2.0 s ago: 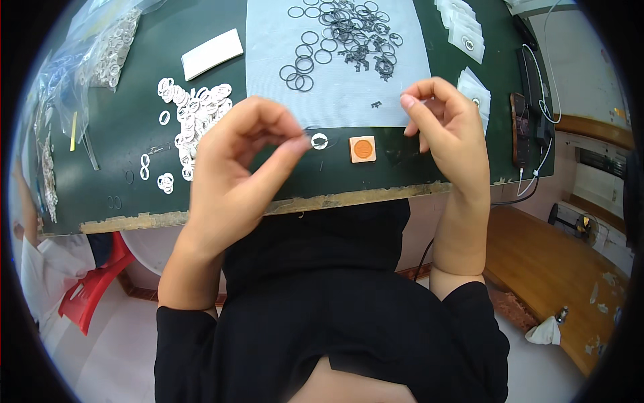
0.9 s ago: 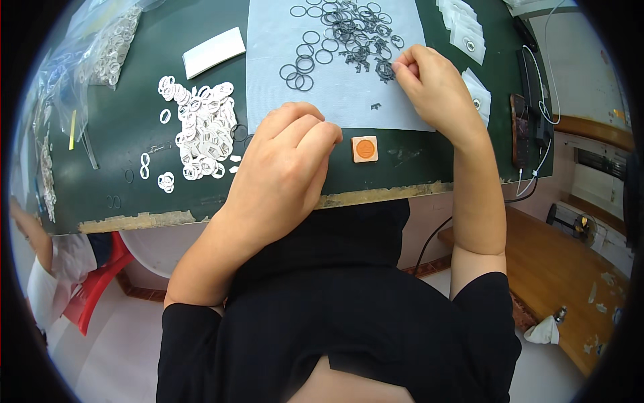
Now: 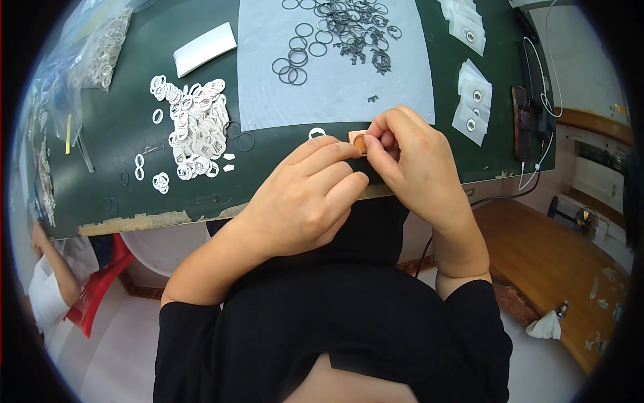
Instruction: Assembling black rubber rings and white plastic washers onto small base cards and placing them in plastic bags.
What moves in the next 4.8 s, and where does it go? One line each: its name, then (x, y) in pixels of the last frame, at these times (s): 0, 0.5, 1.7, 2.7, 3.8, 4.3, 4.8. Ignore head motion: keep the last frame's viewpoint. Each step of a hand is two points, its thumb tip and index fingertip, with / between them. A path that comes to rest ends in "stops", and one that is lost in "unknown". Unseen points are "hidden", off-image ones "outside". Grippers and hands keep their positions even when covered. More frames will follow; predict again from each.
tiny black bar: hidden hidden hidden hidden (362, 200) (366, 191) (363, 148)
left hand: (340, 193)/(357, 184) (335, 179)/(355, 138) (336, 174)/(359, 148) (317, 173)/(312, 160) (360, 189)/(356, 202) (358, 192)/(351, 185) (330, 177)/(354, 155)
right hand: (370, 138)/(380, 139) (376, 159)/(380, 153) (367, 141)/(375, 145) (366, 140)/(381, 143) (370, 205)/(373, 192) (373, 186)/(378, 177) (373, 152)/(380, 148)

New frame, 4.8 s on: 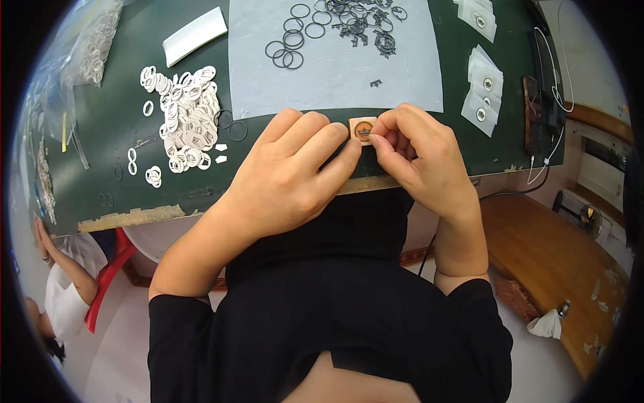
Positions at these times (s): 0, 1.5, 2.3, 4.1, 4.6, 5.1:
white cut-out washer: hidden (318, 124) (377, 150) (368, 130) stops
left hand: (330, 167)/(356, 143) (312, 132)/(309, 117) (345, 163)/(347, 147) (337, 162)/(354, 146) stops
right hand: (376, 140)/(384, 136) (391, 126)/(409, 133) (386, 149)/(388, 151) (379, 127)/(384, 130) stops

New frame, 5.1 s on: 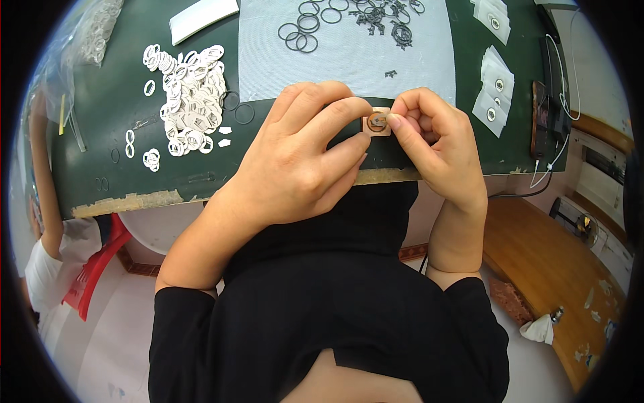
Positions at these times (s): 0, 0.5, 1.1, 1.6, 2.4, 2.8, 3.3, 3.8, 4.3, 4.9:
small translucent plastic sleeve: hidden hidden hidden hidden (199, 16) (205, 12) (334, 108) (358, 198) (354, 199) (343, 196)
left hand: (347, 153)/(364, 139) (346, 153)/(363, 139) (342, 149)/(364, 130) (342, 148)/(370, 126) (333, 130)/(359, 95) (205, 26)/outside (315, 122)/(319, 55) (359, 181)/(334, 199) (358, 178)/(335, 196) (346, 166)/(329, 188)
right hand: (391, 120)/(397, 122) (395, 117)/(400, 122) (387, 121)/(389, 127) (383, 120)/(391, 123) (392, 117)/(398, 94) (403, 110)/(408, 91) (367, 114)/(381, 68) (367, 186)/(371, 149) (363, 185)/(367, 147) (362, 182)/(360, 159)

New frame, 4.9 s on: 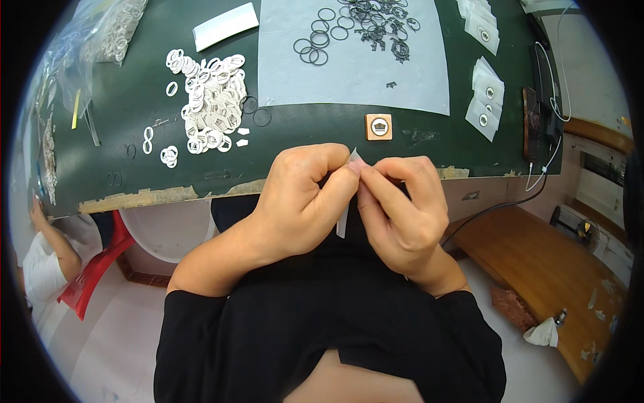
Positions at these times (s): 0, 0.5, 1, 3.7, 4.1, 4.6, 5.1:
thin black ring: (379, 126) (379, 126) (379, 126) (412, 161) (468, 138) hidden hidden
small black crown piece: (379, 126) (379, 126) (379, 126) (412, 161) (468, 138) hidden hidden
white cut-out washer: (379, 126) (379, 126) (379, 126) (411, 161) (468, 138) hidden hidden
small translucent plastic sleeve: (348, 193) (400, 192) (368, 157) (410, 159) (471, 137) (473, 131) (473, 131)
thin black ring: hidden hidden hidden (419, 24) (419, 24) (410, 23) (421, 77)
left hand: (351, 165)/(335, 187) (368, 170)/(372, 156) (378, 216)/(335, 153) (380, 165)/(374, 172) (386, 154)/(382, 135) (365, 136)/(366, 92) (383, 56)/(383, 45)
right hand: (365, 183)/(363, 160) (377, 162)/(383, 153) (455, 161)/(438, 169) (424, 157)/(425, 122) (480, 142)/(493, 126) (410, 20)/(418, 23) (422, 71)/(425, 76)

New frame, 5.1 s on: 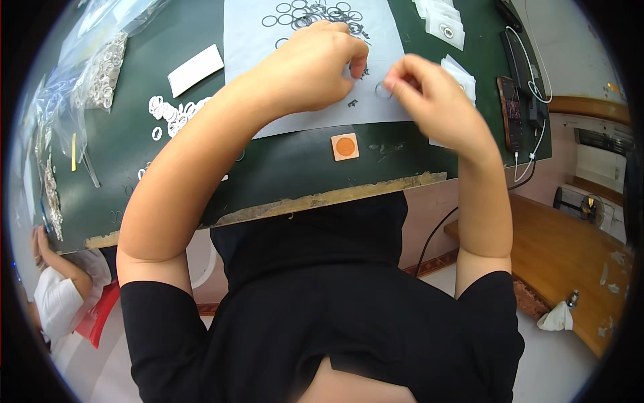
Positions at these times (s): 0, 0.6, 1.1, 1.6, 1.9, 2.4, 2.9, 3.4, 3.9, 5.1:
thin black ring: (383, 90) (348, 145) stops
small black crown piece: hidden hidden (328, 152) (353, 163) (354, 152) (349, 148) (355, 145) (360, 143) (347, 146) (347, 146)
white cut-out washer: hidden hidden hidden hidden hidden hidden hidden (204, 173) (249, 159) (353, 145)
left hand: (348, 74)/(347, 63) (349, 98)/(341, 89) (323, 160)/(318, 139) (337, 175)/(333, 153) (323, 180)/(343, 154) (325, 182)/(346, 150) (331, 183)/(344, 152) (204, 182)/(192, 171) (253, 173)/(245, 138) (323, 166)/(335, 147)
right hand: (387, 82)/(392, 86) (354, 139)/(365, 137) (356, 138)/(365, 135) (358, 169)/(360, 165) (361, 148)/(366, 152) (354, 149)/(365, 153) (361, 141)/(371, 143) (361, 136)/(371, 138) (355, 149)/(367, 151) (364, 142)/(367, 147)

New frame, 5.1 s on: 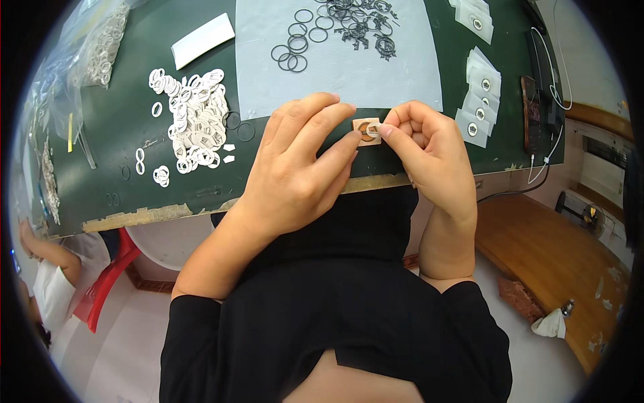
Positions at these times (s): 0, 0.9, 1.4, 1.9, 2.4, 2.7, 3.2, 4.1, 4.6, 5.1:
white cut-out washer: (373, 130) (393, 106) (393, 106) (393, 106) (393, 106) (393, 106) (393, 106) (393, 108) (402, 151) (386, 159)
tiny black bar: hidden hidden (373, 121) (374, 149) (377, 147) (369, 136) stops
left hand: (339, 151)/(355, 132) (338, 145)/(347, 115) (355, 131)/(369, 119) (353, 149)/(369, 148) (354, 157)/(363, 147) (338, 163)/(356, 142) (336, 170)/(363, 141) (340, 164)/(367, 138) (383, 157)/(383, 146) (367, 163)/(364, 167)
right hand: (385, 128)/(386, 133) (400, 26)/(407, 27) (381, 125)/(386, 111) (376, 158)/(382, 148) (386, 151)/(391, 148) (379, 137)/(387, 136) (376, 136)/(383, 136) (398, 107)/(404, 109) (414, 146)/(415, 144) (394, 156)/(396, 157)

